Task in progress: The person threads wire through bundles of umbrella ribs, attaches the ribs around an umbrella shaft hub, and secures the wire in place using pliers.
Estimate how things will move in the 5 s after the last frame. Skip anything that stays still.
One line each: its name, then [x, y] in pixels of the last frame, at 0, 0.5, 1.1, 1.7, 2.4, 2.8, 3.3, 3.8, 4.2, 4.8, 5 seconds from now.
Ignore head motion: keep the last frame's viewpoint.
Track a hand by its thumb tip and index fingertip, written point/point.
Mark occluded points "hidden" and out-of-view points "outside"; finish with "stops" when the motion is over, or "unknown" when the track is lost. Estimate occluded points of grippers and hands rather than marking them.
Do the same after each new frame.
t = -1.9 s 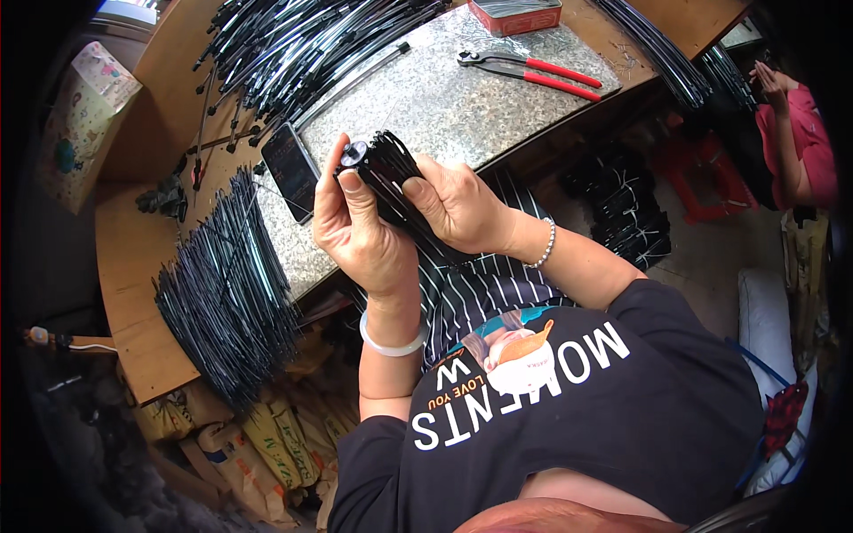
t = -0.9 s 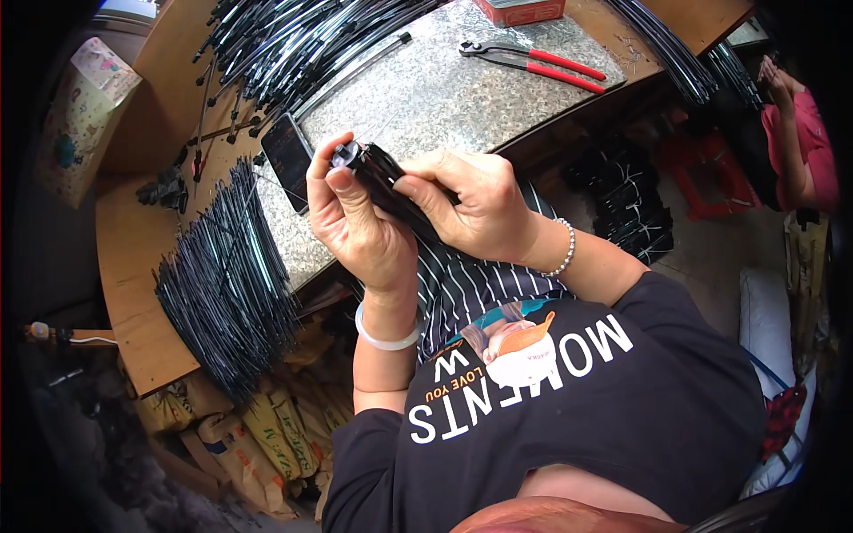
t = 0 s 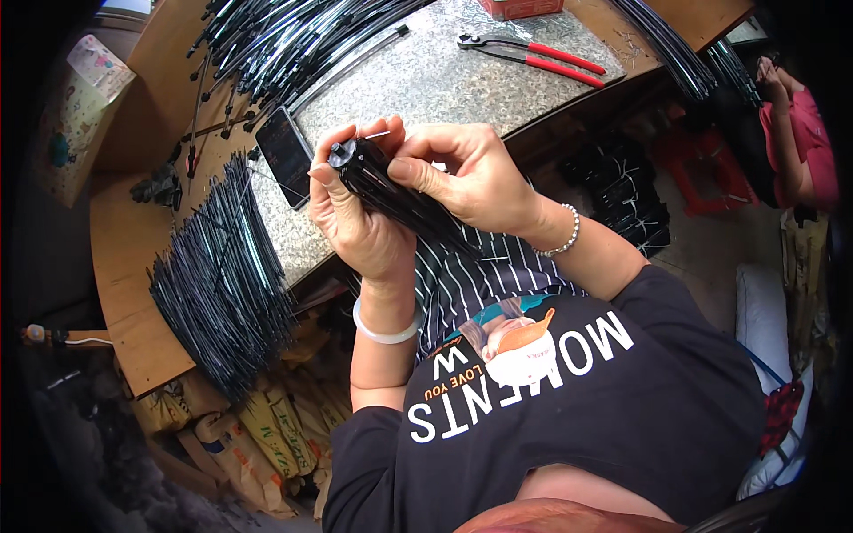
black umbrella shaft with attached ribs: [403, 200] [371, 193] [409, 217] [358, 214] [367, 210] [368, 224] [367, 227] [368, 223] [369, 221] [345, 218] [446, 133]
red-handled pliers: [528, 55] [528, 55] [528, 55] [508, 53] [453, 129] [467, 193] [469, 209] [462, 178] [460, 175] [513, 71] [520, 58]
left hand: [301, 173]/[338, 121] [344, 144]/[354, 114] [436, 175]/[415, 150] [359, 159]/[361, 146] [370, 155]/[368, 137] [383, 174]/[385, 149] [377, 185]/[381, 159] [375, 173]/[381, 153] [381, 168]/[393, 155] [232, 183]/[265, 128] [247, 172]/[283, 114]
right hand: [395, 172]/[391, 166] [404, 223]/[404, 182] [468, 146]/[477, 159] [547, 90]/[538, 64] [519, 143]/[515, 111] [535, 229]/[511, 190] [523, 221]/[485, 162] [518, 201]/[463, 158] [519, 188]/[479, 150] [529, 89]/[528, 58] [455, 152]/[436, 72]

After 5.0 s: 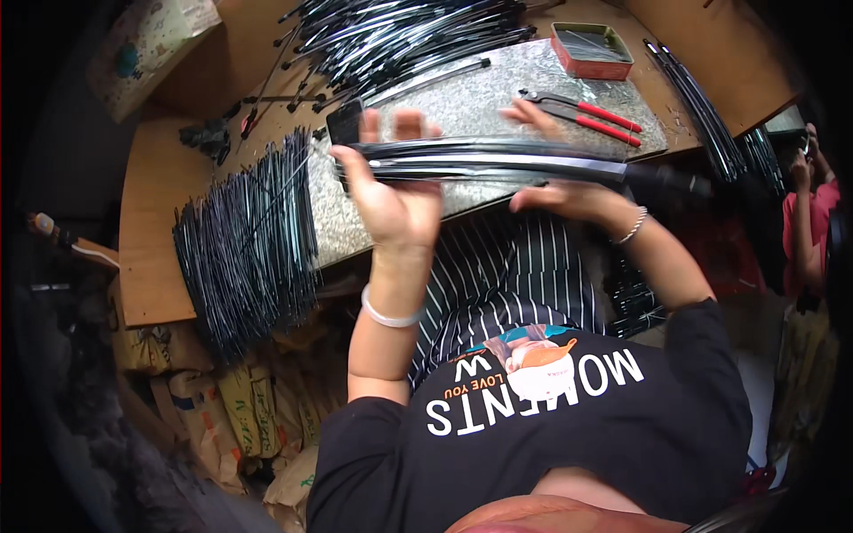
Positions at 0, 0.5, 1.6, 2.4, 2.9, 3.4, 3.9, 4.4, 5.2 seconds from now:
black umbrella shaft with attached ribs: [513, 163] [413, 49] [427, 55] [427, 53] [417, 70] [414, 65] [415, 66] [413, 63] [437, 56]
left hand: [324, 143]/[372, 102] [429, 97]/[392, 63] [430, 47]/[400, 10] [438, 47]/[406, 6] [421, 65]/[392, 33] [433, 75]/[390, 46] [432, 75]/[407, 32] [439, 74]/[388, 50] [379, 74]/[201, 30]
right hand: [515, 181]/[515, 107] [424, 151]/[411, 96] [461, 81]/[451, 43] [453, 95]/[458, 73] [472, 115]/[475, 97] [474, 119]/[479, 100] [469, 136]/[460, 90] [470, 133]/[462, 86] [467, 105]/[438, 62]

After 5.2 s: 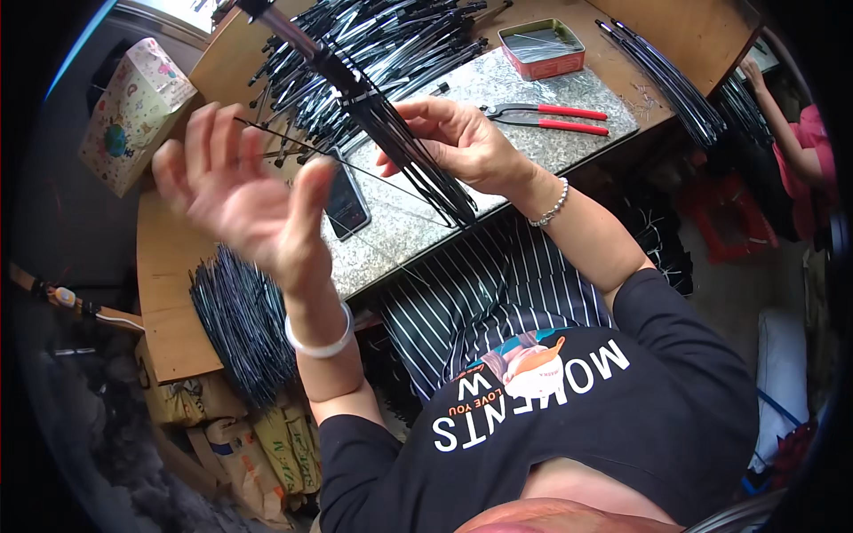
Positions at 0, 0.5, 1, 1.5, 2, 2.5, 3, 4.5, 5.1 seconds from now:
black umbrella shaft with attached ribs: [371, 113] [360, 130] [357, 125] [361, 118] [366, 116] [365, 114] [366, 105] [353, 123] [344, 144]
left hand: [308, 162]/[168, 153] [363, 139]/[333, 81] [357, 141]/[333, 89] [370, 129]/[339, 89] [374, 124]/[350, 85] [371, 118]/[346, 76] [370, 105]/[343, 61] [383, 124]/[346, 72] [388, 127]/[323, 82]
right hand: [407, 151]/[373, 118] [408, 158]/[372, 130] [404, 171]/[396, 157] [407, 167]/[401, 152] [409, 162]/[406, 150] [410, 162]/[409, 147] [405, 151]/[412, 129] [406, 174]/[404, 149] [407, 189]/[412, 159]

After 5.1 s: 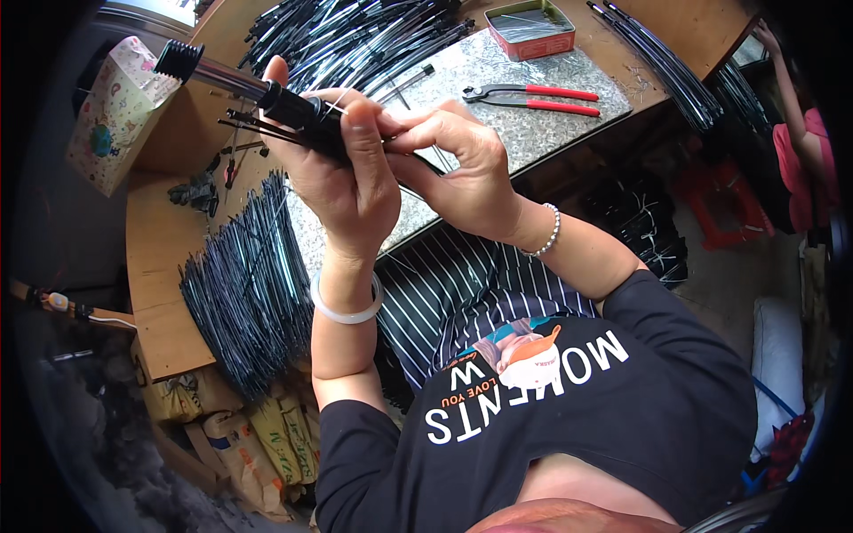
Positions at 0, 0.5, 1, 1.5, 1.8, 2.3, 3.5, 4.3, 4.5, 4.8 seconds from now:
black umbrella shaft with attached ribs: [320, 127] [337, 198] [404, 239] [359, 229] [352, 219] [352, 208] [349, 230] [349, 227] [355, 221] [340, 211]
red-handled pliers: [529, 97] [529, 97] [529, 97] [529, 96] [528, 90] [461, 171] [467, 223] [461, 216] [466, 209] [464, 176]
left hand: [362, 106]/[296, 64] [382, 177]/[367, 136] [446, 223]/[427, 184] [386, 194]/[398, 170] [383, 190]/[392, 170] [383, 185]/[390, 169] [390, 210]/[397, 179] [396, 204]/[402, 175] [401, 207]/[408, 174] [387, 197]/[390, 154]
right hand: [388, 171]/[393, 140] [430, 269]/[427, 213] [428, 247]/[432, 223] [545, 105]/[554, 91] [551, 125]/[550, 111] [520, 184]/[500, 158] [530, 262]/[503, 226] [508, 233]/[467, 200] [516, 220]/[499, 203] [513, 195]/[516, 176]

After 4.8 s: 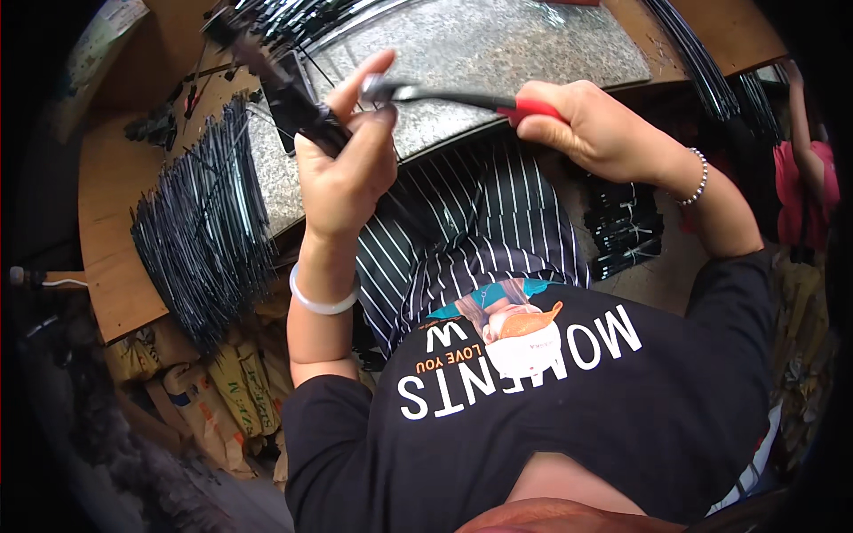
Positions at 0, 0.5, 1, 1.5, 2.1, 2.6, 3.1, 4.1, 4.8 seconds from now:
black umbrella shaft with attached ribs: [313, 123] [365, 125] [677, 45] stops
red-handled pliers: [473, 100] [538, 46] stops
left hand: [378, 109]/[389, 58] [322, 65]/[334, 21] [333, 161]/[302, 73] [108, 365]/[49, 193] unknown
right hand: [528, 132]/[531, 112] [494, 205]/[470, 121] [677, 89]/[690, 64] [779, 387]/[770, 217] unknown

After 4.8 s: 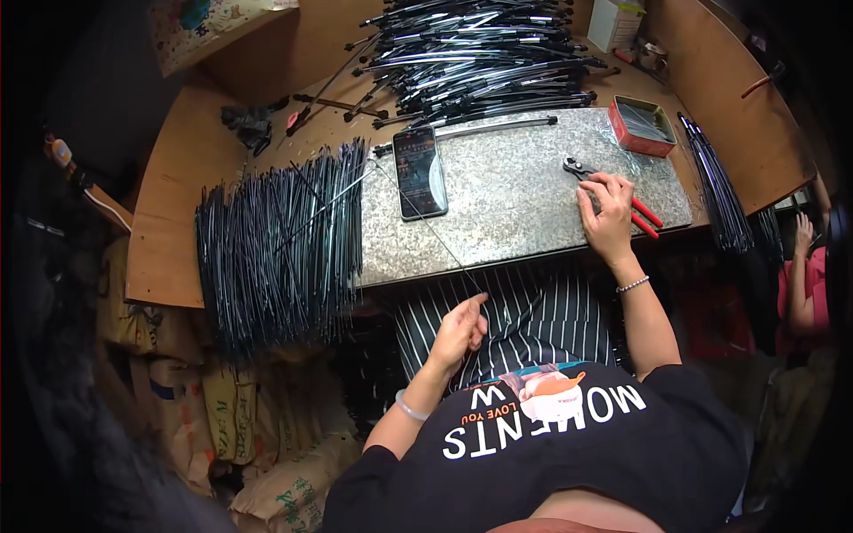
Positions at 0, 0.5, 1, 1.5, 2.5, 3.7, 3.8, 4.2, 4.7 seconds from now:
single black umbrella rib: [433, 233] [445, 209] [610, 130] [630, 117] [619, 119] [554, 141] [555, 133] [653, 161] [582, 134]
handful of black umbrella ribs: hidden hidden [279, 243] [279, 209] [304, 97] [563, 207] stops
single black umbrella rib: hidden hidden hidden hidden hidden [487, 153] [505, 150] [657, 167] [590, 139]
left hand: [474, 300]/[487, 303] [547, 317]/[545, 318] [303, 222]/[273, 223] [285, 203]/[272, 199] [273, 104]/[289, 81] [459, 65]/[471, 47] [509, 81]/[501, 59] [502, 284]/[492, 301] [570, 291]/[563, 302]
right hand: [582, 193]/[586, 187] [512, 269]/[494, 261] [609, 178]/[595, 177] [627, 162]/[613, 162] [620, 192]/[602, 188] [586, 244]/[549, 235] [590, 240]/[554, 232] [658, 218]/[629, 205] [600, 223]/[578, 209]

